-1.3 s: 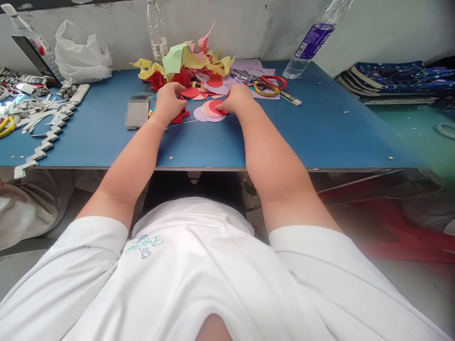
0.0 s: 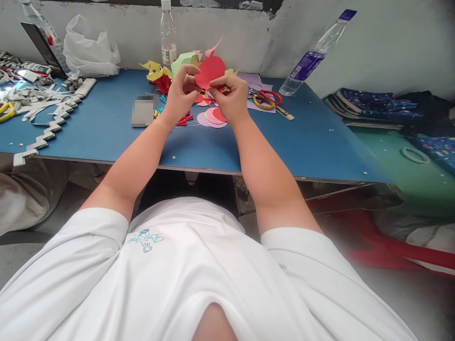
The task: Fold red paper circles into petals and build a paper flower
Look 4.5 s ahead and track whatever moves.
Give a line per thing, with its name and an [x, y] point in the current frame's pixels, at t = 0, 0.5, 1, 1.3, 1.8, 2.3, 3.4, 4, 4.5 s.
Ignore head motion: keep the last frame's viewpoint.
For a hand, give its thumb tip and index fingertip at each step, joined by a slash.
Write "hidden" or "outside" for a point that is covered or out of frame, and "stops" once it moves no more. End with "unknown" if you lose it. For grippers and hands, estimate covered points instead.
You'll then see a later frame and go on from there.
left hand: [199, 94]/[200, 77] [208, 87]/[207, 82] [209, 78]/[204, 88] [209, 76]/[203, 88] [210, 78]/[200, 88] [204, 76]/[197, 91] [207, 79]/[196, 91] [207, 75]/[194, 91] [210, 87]/[199, 75]
right hand: [196, 83]/[209, 88] [199, 86]/[210, 88] [211, 84]/[214, 87] [206, 80]/[217, 87] [203, 77]/[217, 87] [203, 85]/[209, 87] [202, 78]/[212, 91] [199, 82]/[214, 92] [200, 82]/[216, 91]

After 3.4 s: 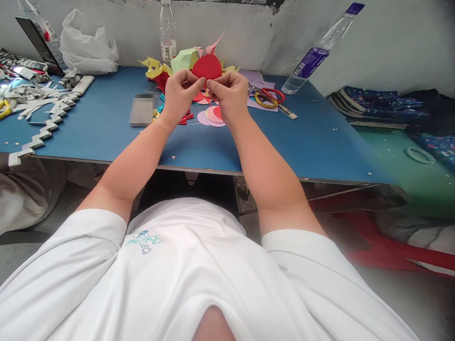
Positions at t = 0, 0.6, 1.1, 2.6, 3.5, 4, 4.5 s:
red paper circle: [207, 68] [207, 70] [208, 72] [210, 76] [208, 76] [205, 77] [203, 78]
left hand: [208, 76]/[196, 89] [208, 72]/[194, 88] [211, 84]/[199, 72] [210, 86]/[205, 81] [209, 86]/[202, 89] unknown
right hand: [203, 75]/[213, 89] [200, 80]/[214, 89] [201, 79]/[217, 88] [202, 95]/[224, 72] [211, 90]/[228, 61] unknown

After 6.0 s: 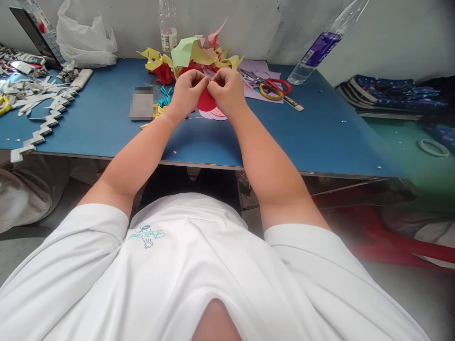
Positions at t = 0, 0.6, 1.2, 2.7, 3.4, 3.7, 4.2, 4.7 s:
red paper circle: [206, 98] [205, 90] [205, 93] [196, 78] [201, 84] [197, 77] [202, 83] [201, 84]
left hand: [211, 74]/[205, 87] [208, 66]/[202, 82] [210, 70]/[203, 86] [205, 60]/[193, 78] [205, 79]/[196, 88] [199, 64]/[196, 75] [203, 72]/[201, 82] [208, 60]/[198, 84]
right hand: [208, 87]/[215, 89] [206, 82]/[214, 86] [198, 86]/[213, 89] [204, 90]/[214, 89] [204, 88]/[215, 88] [208, 84]/[219, 85] [191, 96]/[206, 81] [193, 78]/[207, 88]

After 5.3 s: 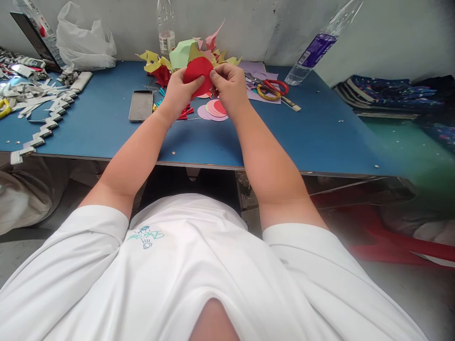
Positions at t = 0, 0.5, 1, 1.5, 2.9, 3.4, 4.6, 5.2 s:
left hand: [207, 64]/[201, 77] [204, 70]/[201, 73] [219, 54]/[218, 73] [202, 58]/[202, 71] [205, 68]/[196, 81] [210, 69]/[198, 67] [204, 77]/[199, 73] [199, 80]/[200, 77]
right hand: [209, 72]/[210, 79] [203, 67]/[211, 71] [198, 80]/[206, 82] [208, 68]/[214, 78] [200, 76]/[217, 77] [196, 74]/[212, 70] [195, 76]/[208, 76] [192, 80]/[204, 83]

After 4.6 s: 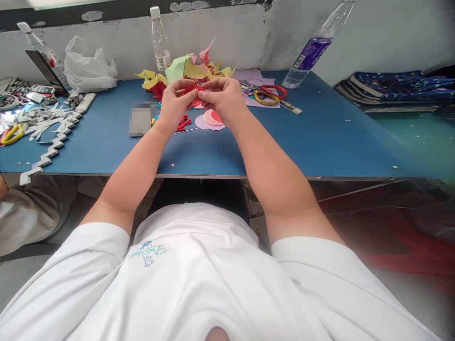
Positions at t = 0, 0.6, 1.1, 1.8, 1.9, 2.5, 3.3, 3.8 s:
left hand: [199, 90]/[194, 88] [195, 93]/[195, 91] [197, 95]/[196, 90] [201, 92]/[191, 91] [200, 92]/[192, 91] [199, 95]/[191, 94] [194, 83]/[193, 89] [195, 88]/[188, 85]
right hand: [190, 91]/[202, 89] [187, 95]/[199, 96] [185, 91]/[201, 100] [190, 95]/[205, 92] [189, 95]/[204, 92] [192, 98]/[208, 99] [200, 88]/[207, 91] [202, 90]/[215, 77]

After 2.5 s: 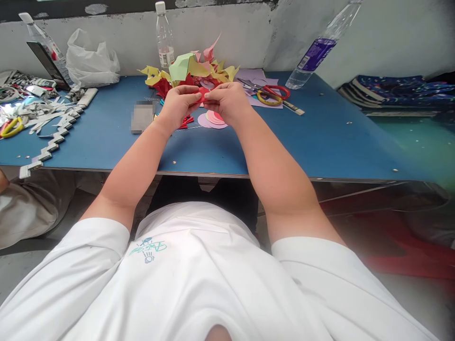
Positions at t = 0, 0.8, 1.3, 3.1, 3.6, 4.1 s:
red paper circle: [201, 95] [203, 92] [205, 89] [202, 87] [202, 89] [204, 82]
left hand: [203, 92]/[195, 91] [198, 80]/[197, 86] [199, 85]/[192, 81] [200, 68]/[190, 92] [206, 63]/[197, 93] [208, 78]/[200, 83]
right hand: [196, 95]/[212, 96] [204, 84]/[211, 88] [207, 87]/[220, 74] [212, 77]/[213, 69] [195, 83]/[211, 79] [204, 94]/[208, 83]

